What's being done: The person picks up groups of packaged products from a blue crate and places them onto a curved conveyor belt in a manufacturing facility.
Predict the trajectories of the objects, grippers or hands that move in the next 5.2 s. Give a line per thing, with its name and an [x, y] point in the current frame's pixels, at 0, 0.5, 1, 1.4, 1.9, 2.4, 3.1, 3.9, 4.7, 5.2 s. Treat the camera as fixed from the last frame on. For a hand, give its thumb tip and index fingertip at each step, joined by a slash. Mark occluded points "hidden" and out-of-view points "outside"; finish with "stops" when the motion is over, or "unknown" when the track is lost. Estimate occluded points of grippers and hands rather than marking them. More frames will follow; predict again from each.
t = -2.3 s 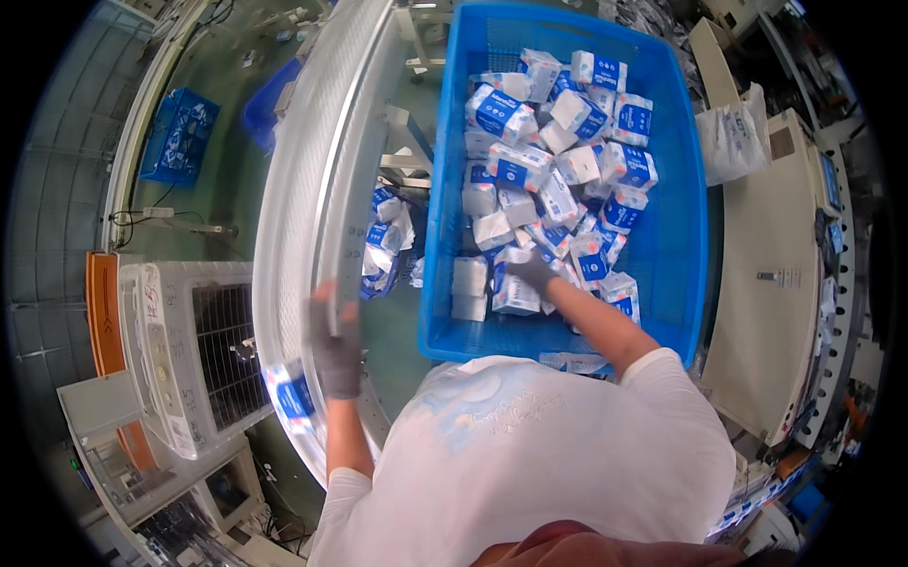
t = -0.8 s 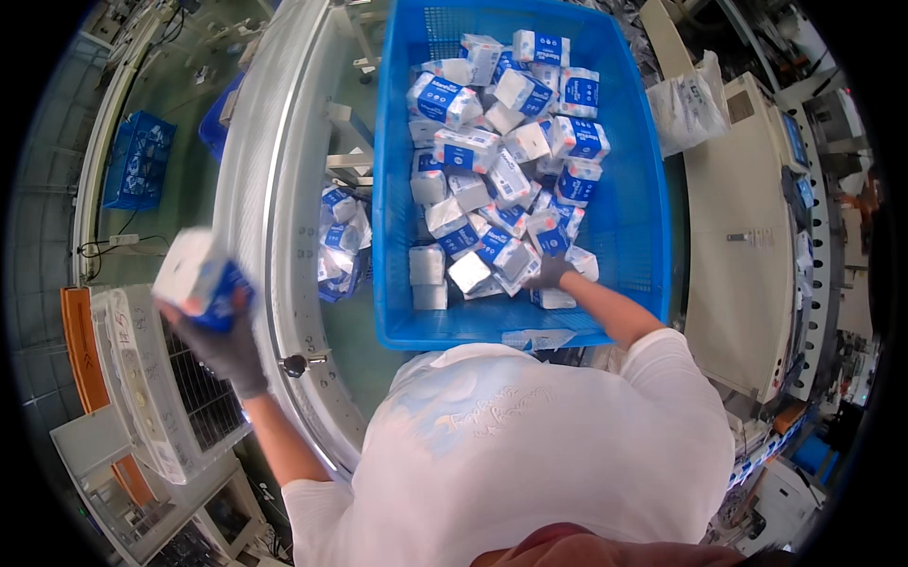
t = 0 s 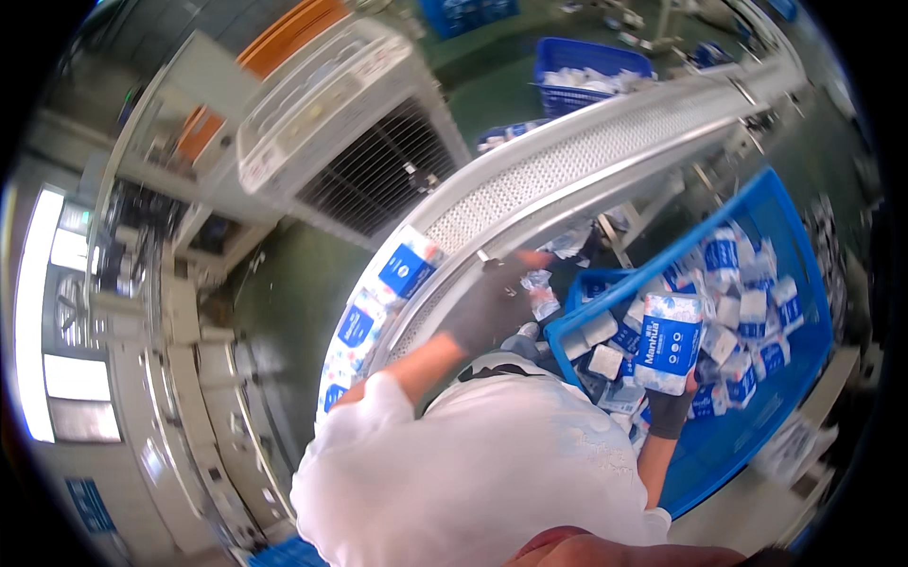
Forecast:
blue and white tissue pack: [668, 342] [464, 184] [386, 332] [386, 332] [386, 332] [386, 332] hidden hidden hidden hidden
blue and white tissue pack: hidden hidden [668, 399] [666, 371] [661, 208] [456, 248] [456, 248] hidden hidden hidden
blue and white tissue pack: hidden hidden hidden [694, 402] [665, 394] [724, 327] [609, 128] hidden hidden hidden
blue and white tissue pack: [738, 380] [738, 380] [738, 380] [738, 380] [738, 380] [738, 380] [736, 364] [730, 245] hidden hidden
blue and white tissue pack: [718, 343] [718, 343] [718, 343] [718, 343] [718, 343] [718, 343] [718, 343] [718, 343] [683, 324] [511, 180]
left hand: [537, 307]/[533, 252] [462, 218]/[424, 167] [597, 324]/[610, 302] [641, 374]/[636, 363] [631, 189]/[631, 180] [563, 274]/[558, 210] [584, 161]/[565, 109] [690, 281]/[671, 211] [662, 337]/[707, 270] [484, 187]/[473, 148]
right hand: [691, 371]/[674, 339] [676, 366]/[700, 366] [606, 377]/[639, 362] [634, 401]/[672, 378] [639, 398]/[678, 397] [682, 333]/[741, 338] [718, 376]/[746, 358] [667, 313]/[709, 295] [695, 354]/[738, 311] [733, 302]/[754, 292]

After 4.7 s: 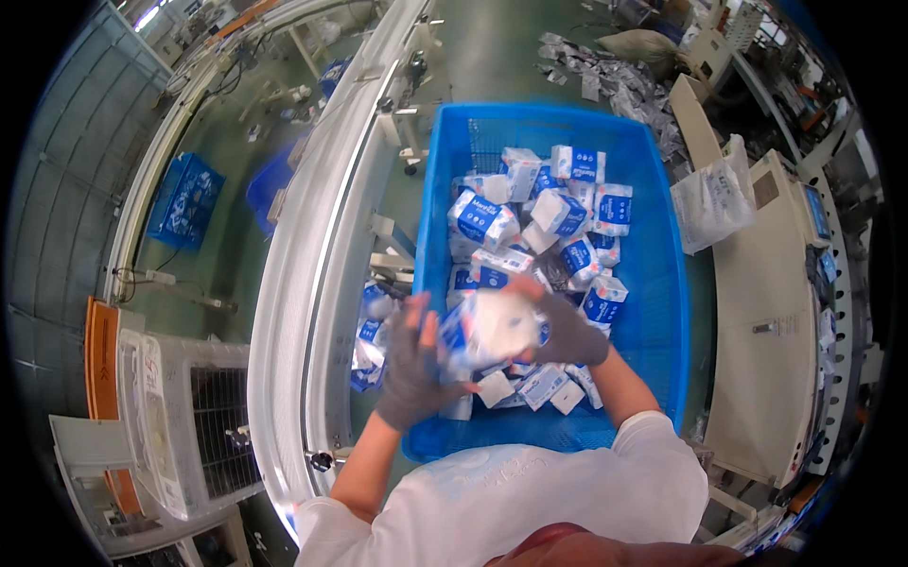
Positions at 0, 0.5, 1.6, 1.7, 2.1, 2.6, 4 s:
blue and white tissue pack: [490, 330] [263, 397] [307, 549] [307, 549] hidden hidden hidden
blue and white tissue pack: [559, 214] [545, 208] [280, 488] [280, 488] [280, 488] hidden hidden
blue and white tissue pack: [501, 269] [501, 269] [486, 284] [479, 286] [231, 342] [269, 413] hidden
blue and white tissue pack: [484, 221] [484, 221] [484, 221] [484, 221] [501, 231] [502, 271] [298, 509]
blue and white tissue pack: [541, 298] [541, 298] [541, 298] [541, 298] [541, 298] [541, 298] [385, 332]
left hand: [469, 377]/[426, 310] [271, 400]/[239, 384] [315, 407]/[296, 393] [362, 392]/[344, 372] [264, 353]/[209, 365] [303, 413]/[249, 388] [347, 322]/[392, 306]
right hand: [516, 349]/[515, 272] [544, 222]/[550, 195] [500, 293]/[515, 264] [497, 300]/[505, 275] [461, 267]/[497, 229] [506, 292]/[515, 258] [573, 288]/[594, 264]

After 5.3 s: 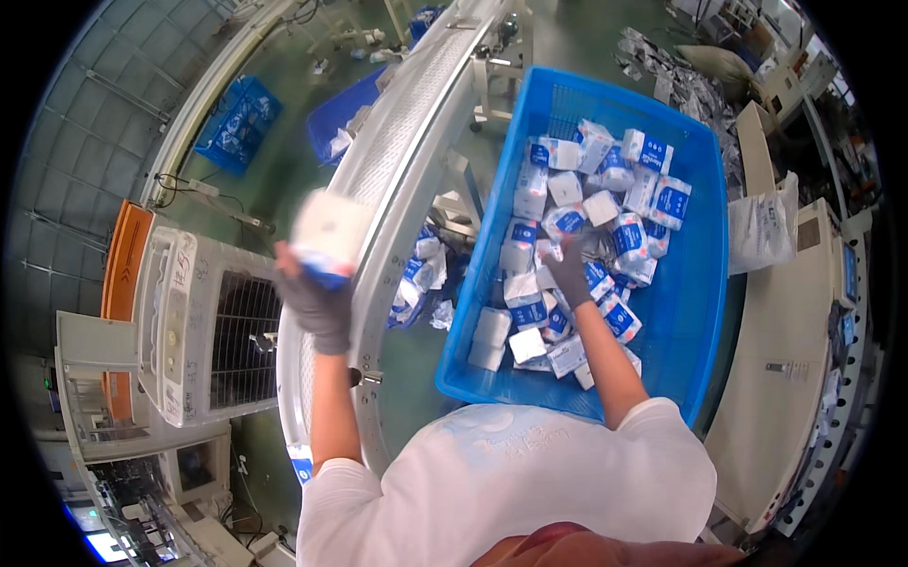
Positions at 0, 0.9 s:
blue and white tissue pack: [329, 240] [304, 462]
blue and white tissue pack: [525, 299] [306, 245]
right hand: [539, 254]/[561, 234] [520, 343]/[523, 307]

